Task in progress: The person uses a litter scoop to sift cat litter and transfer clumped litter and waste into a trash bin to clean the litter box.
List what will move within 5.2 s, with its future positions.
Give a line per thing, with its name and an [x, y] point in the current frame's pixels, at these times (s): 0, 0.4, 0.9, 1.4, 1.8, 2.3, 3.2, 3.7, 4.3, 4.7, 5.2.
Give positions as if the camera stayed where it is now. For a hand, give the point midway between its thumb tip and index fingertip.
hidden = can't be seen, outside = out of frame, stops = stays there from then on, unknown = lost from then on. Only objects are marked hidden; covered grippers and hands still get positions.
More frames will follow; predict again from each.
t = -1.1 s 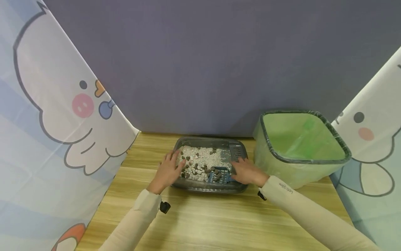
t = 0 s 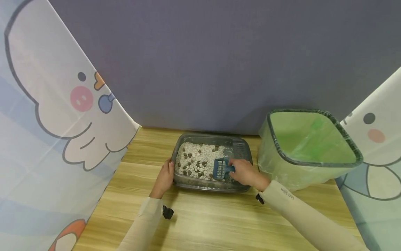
blue slotted litter scoop: [224, 169] [218, 167] [212, 165] [205, 156] [206, 151] [206, 151] [209, 146] [208, 149] stops
right hand: [228, 171] [222, 172] [215, 169] [214, 163] [215, 160] [217, 161] [220, 159] stops

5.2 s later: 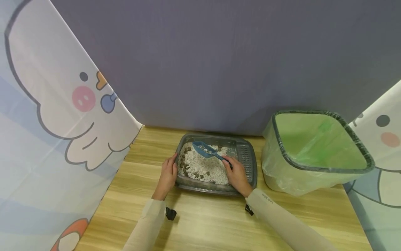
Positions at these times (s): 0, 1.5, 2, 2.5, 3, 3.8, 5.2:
blue slotted litter scoop: [210, 152] [327, 130] [329, 129] [329, 125] [325, 133] [227, 156] [200, 170]
right hand: [223, 161] [357, 142] [364, 142] [367, 140] [366, 145] [243, 161] [208, 175]

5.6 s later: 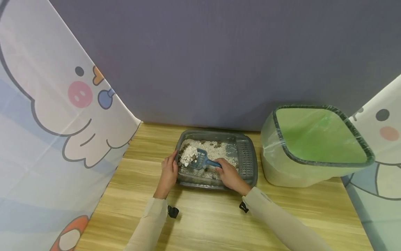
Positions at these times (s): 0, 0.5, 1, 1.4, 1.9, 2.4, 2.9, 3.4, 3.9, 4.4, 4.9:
blue slotted litter scoop: [201, 160] [206, 152] [210, 146] [209, 146] [216, 142] [220, 140] [218, 146] [215, 150] [218, 150] [218, 142] [265, 117]
right hand: [214, 167] [221, 163] [225, 159] [226, 157] [231, 156] [234, 156] [233, 158] [232, 159] [233, 158] [238, 154] [292, 136]

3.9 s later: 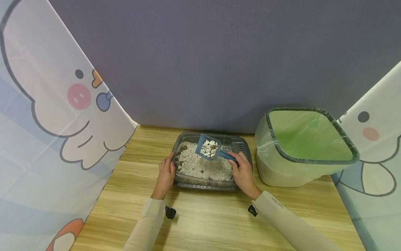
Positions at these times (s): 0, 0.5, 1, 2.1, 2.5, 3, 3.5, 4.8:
blue slotted litter scoop: [214, 150] [215, 142] [258, 118] [312, 122] [280, 122] [224, 154] [216, 163] [195, 163]
right hand: [229, 158] [233, 154] [283, 135] [341, 137] [309, 143] [241, 163] [225, 167] [203, 169]

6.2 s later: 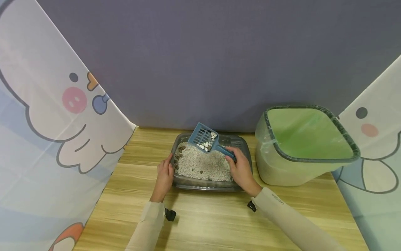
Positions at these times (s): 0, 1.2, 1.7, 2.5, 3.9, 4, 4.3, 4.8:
blue slotted litter scoop: [211, 142] [222, 130] [306, 111] [319, 110] [226, 165] [227, 166] [222, 170] [204, 172]
right hand: [226, 154] [246, 142] [333, 129] [348, 132] [234, 163] [235, 164] [233, 169] [217, 175]

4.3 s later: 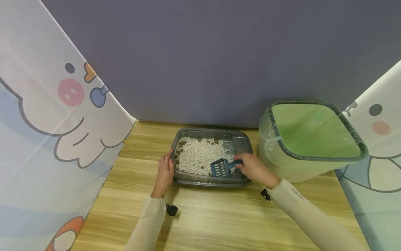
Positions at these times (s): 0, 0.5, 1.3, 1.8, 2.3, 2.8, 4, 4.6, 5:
blue slotted litter scoop: [224, 167] [206, 168] [194, 162] [202, 148] [206, 145] [210, 144] [216, 144] [219, 140] [219, 135]
right hand: [235, 166] [218, 172] [207, 167] [218, 158] [223, 156] [227, 155] [232, 153] [237, 152] [241, 149]

